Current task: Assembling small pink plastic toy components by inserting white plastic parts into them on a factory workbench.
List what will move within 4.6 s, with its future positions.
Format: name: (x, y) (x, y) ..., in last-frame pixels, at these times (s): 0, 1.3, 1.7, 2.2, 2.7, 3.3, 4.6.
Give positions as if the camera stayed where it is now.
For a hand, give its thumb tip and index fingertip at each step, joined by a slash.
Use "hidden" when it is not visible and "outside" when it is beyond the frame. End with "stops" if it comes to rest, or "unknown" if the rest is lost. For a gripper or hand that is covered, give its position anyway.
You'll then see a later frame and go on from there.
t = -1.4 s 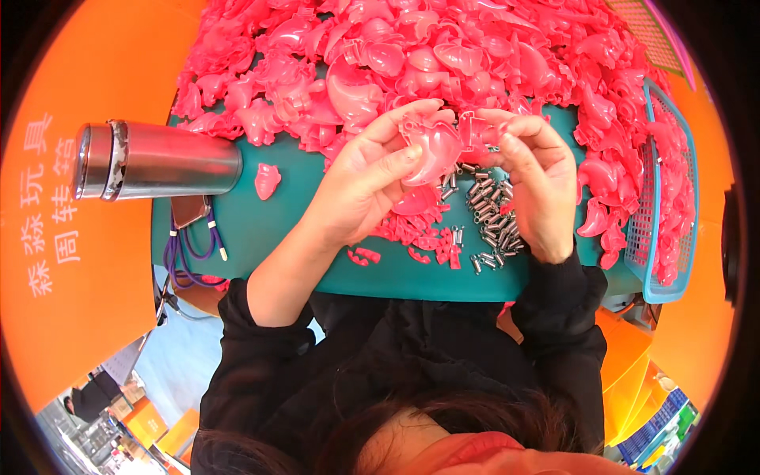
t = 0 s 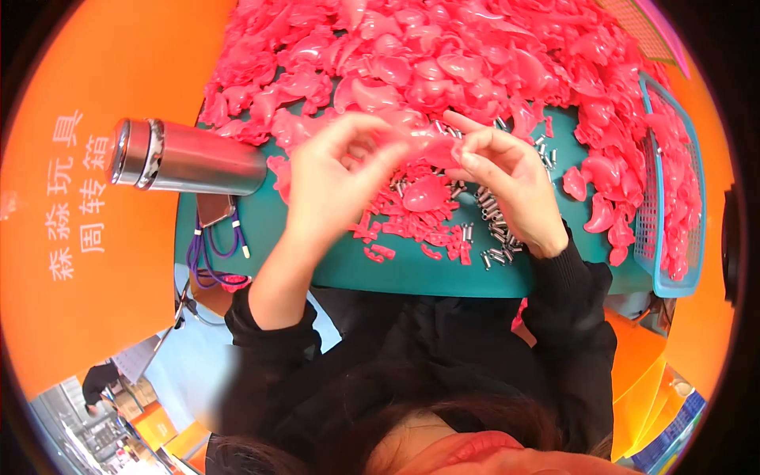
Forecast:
pink plastic toy shell: (410, 137) (456, 165) (457, 168) (450, 170) (405, 117) (452, 172) (439, 206)
small pink plastic clip: (458, 152) (471, 140) (471, 142) hidden hidden hidden hidden
small metal spring: hidden hidden hidden hidden hidden (472, 157) (475, 191)
left hand: (399, 152)/(384, 137) (452, 166)/(462, 141) (452, 165)/(464, 142) (437, 162)/(451, 138) (370, 109)/(390, 84) (453, 187)/(456, 144) (454, 195)/(461, 182)
right hand: (466, 160)/(465, 164) (487, 154)/(486, 143) (487, 154)/(485, 143) (487, 169)/(467, 146) (484, 177)/(487, 168) (483, 165)/(480, 153) (475, 193)/(481, 177)

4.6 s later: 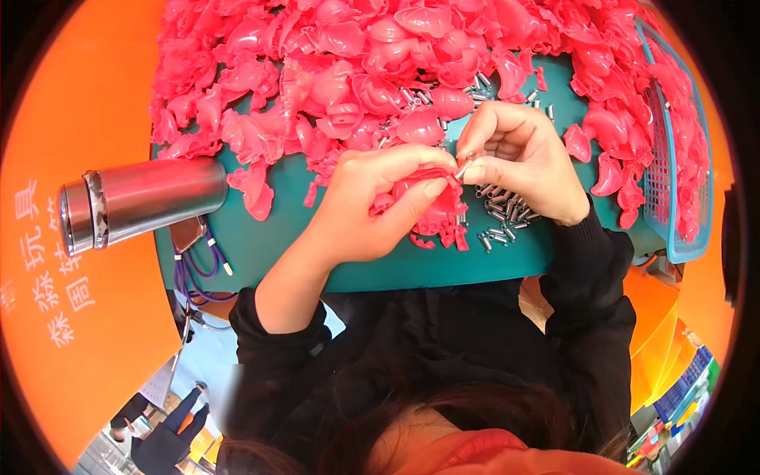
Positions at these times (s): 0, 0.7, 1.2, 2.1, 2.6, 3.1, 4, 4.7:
pink plastic toy shell: (422, 192) (366, 105) (367, 94) (381, 97) (388, 103) (432, 137) (443, 154) (444, 166)
small metal spring: (463, 169) (349, 52) (340, 52) (357, 54) (369, 59) (439, 98) (458, 116) (464, 123)
rounded pink plastic cover: (451, 103) (451, 103) (451, 103) (462, 116) (473, 106) (463, 156) (476, 167) (477, 180)
left hand: (438, 177)/(444, 159) (337, 100)/(369, 57) (356, 98)/(361, 49) (370, 110)/(371, 53) (382, 114)/(373, 55) (440, 183)/(429, 90) (448, 200)/(451, 110) (448, 212)/(455, 116)
right hand: (463, 172)/(469, 151) (538, 72)/(527, 34) (531, 71)/(532, 60) (471, 123)/(463, 96) (481, 128)/(474, 90) (466, 178)/(458, 115) (485, 148)/(465, 154) (481, 171)/(466, 176)

